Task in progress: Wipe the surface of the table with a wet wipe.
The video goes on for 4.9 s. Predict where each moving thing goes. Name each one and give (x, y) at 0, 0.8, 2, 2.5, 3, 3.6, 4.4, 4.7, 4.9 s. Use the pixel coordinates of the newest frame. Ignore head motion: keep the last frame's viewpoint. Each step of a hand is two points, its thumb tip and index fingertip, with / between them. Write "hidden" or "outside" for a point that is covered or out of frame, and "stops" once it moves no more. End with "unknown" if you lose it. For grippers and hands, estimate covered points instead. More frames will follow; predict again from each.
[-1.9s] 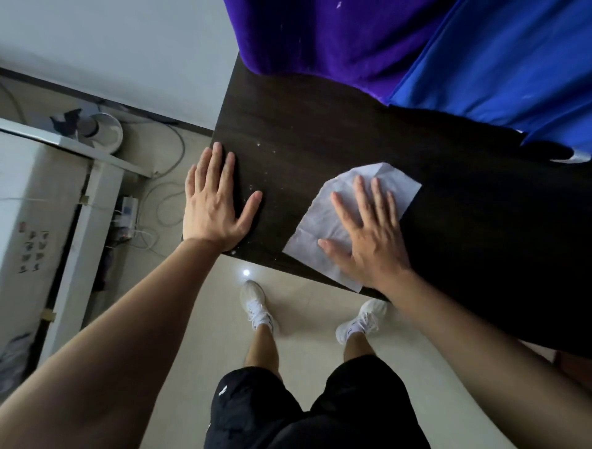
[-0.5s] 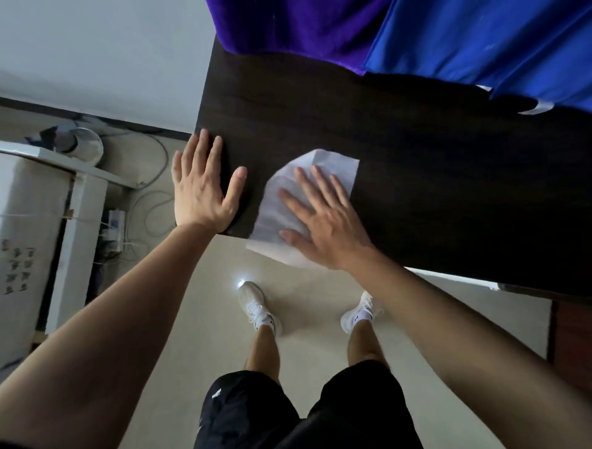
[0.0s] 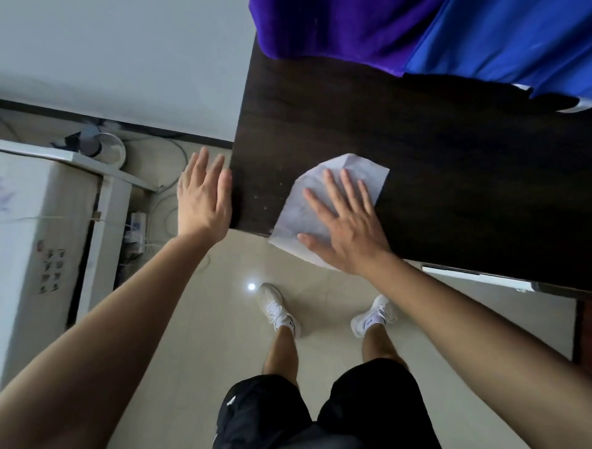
white wet wipe: (328, 209) (335, 187) outside outside outside outside outside outside outside
left hand: (226, 171)/(217, 154) (211, 206)/(198, 190) (558, 226)/(549, 186) (576, 231)/(552, 199) (575, 253)/(553, 220) (579, 252)/(559, 221) outside outside outside
right hand: (303, 233)/(310, 188) (303, 207)/(319, 167) outside outside outside outside outside outside outside

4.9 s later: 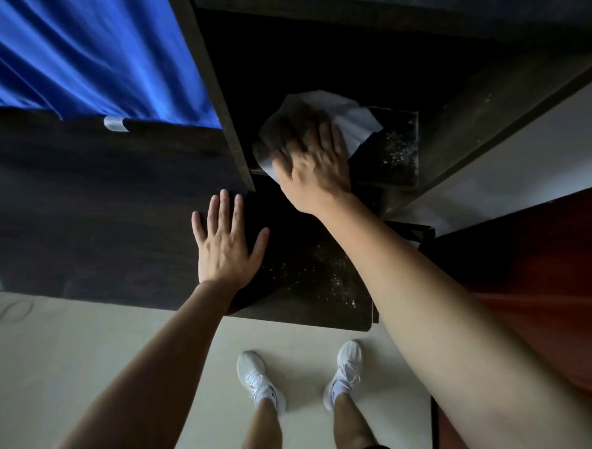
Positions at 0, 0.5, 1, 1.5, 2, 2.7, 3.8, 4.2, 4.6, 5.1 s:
white wet wipe: (317, 132) (358, 145) (365, 147) (383, 158) (355, 152) (349, 134) (341, 283) (340, 284) (322, 233) (348, 291)
left hand: (263, 228)/(234, 198) (265, 228)/(236, 197) (265, 231)/(237, 199) (266, 230)/(237, 199) (266, 231)/(238, 200) (265, 230)/(238, 199) (304, 289)/(289, 257) (292, 318)/(264, 295) stops
right hand: (278, 154)/(286, 128) (315, 166)/(341, 129) (326, 164)/(352, 129) (353, 174)/(369, 145) (317, 179)/(331, 143) (308, 155)/(329, 120) (326, 309)/(332, 281) (320, 312)/(324, 280) (302, 251)/(307, 223) (332, 327)/(330, 297)

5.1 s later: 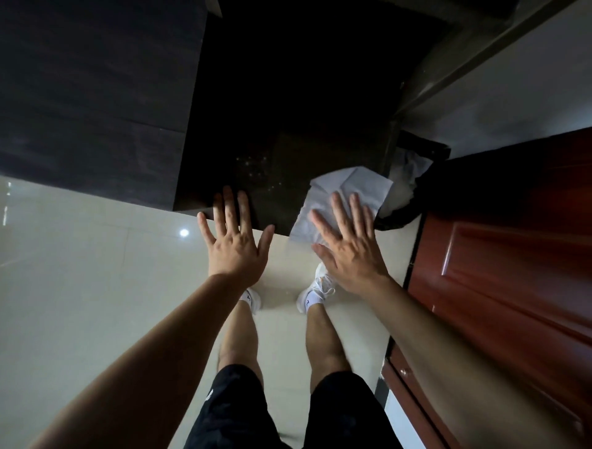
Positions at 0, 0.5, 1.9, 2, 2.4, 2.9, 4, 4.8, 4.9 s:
white wet wipe: (340, 204) (278, 93) (280, 134) (270, 135) (356, 189) (289, 168) (335, 128) (370, 212) (388, 220)
left hand: (268, 225)/(237, 193) (267, 224)/(237, 193) (259, 238)/(237, 203) (259, 237)/(236, 202) (262, 236)/(238, 201) (258, 236)/(236, 201) (277, 225)/(256, 193) (286, 227)/(268, 192) (305, 224)/(293, 189)
right hand: (314, 243)/(317, 208) (253, 118)/(255, 83) (242, 166)/(251, 129) (237, 176)/(238, 138) (333, 214)/(343, 179) (270, 206)/(267, 174) (303, 152)/(318, 114) (366, 226)/(365, 214) (392, 228)/(395, 220)

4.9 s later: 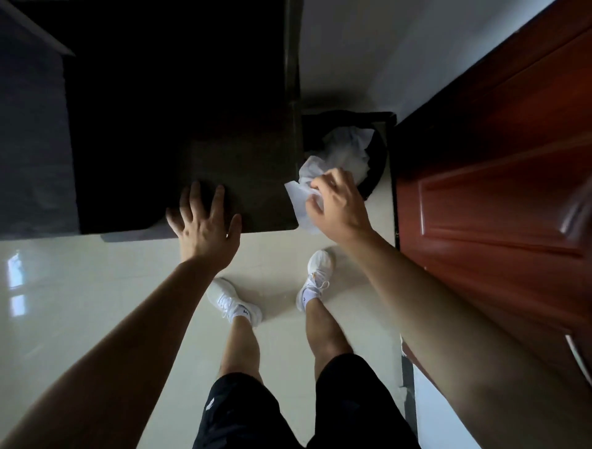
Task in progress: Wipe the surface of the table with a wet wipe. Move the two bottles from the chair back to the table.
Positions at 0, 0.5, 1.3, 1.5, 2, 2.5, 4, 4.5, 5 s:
white wet wipe: (309, 190) (352, 171) (348, 178) stops
left hand: (238, 217)/(218, 188) (297, 182)/(290, 152) outside unknown
right hand: (319, 197)/(321, 189) (355, 176)/(363, 153) outside unknown

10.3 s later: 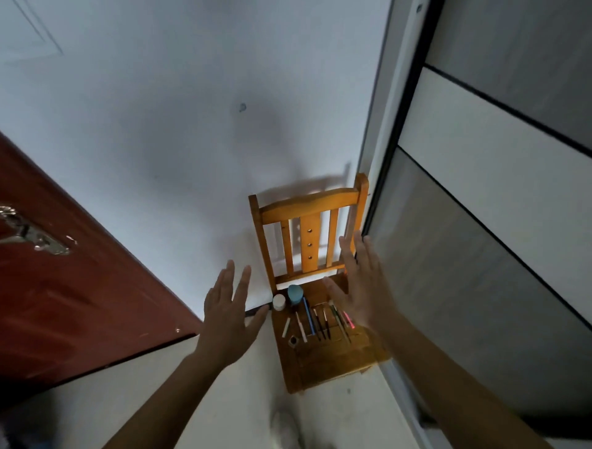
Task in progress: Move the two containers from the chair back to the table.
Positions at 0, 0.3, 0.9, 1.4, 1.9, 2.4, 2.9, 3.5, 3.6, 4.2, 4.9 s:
teal round jar: (295, 294) (295, 294) (295, 294) (296, 293) (299, 289) (132, 394) hidden hidden hidden hidden hidden
pinkish round jar: (353, 305) (353, 305) (353, 305) (353, 305) (344, 280) (225, 298) outside hidden hidden hidden hidden
left hand: (269, 304)/(247, 265) (283, 267)/(267, 236) (313, 299)/(299, 281) (304, 299)/(298, 282) (309, 294)/(297, 277) (161, 388)/(110, 374) unknown
right hand: (325, 276)/(345, 234) (330, 247)/(343, 217) (350, 289)/(356, 271) (346, 310)/(351, 294) (339, 286)/(343, 267) (225, 315)/(204, 274) unknown

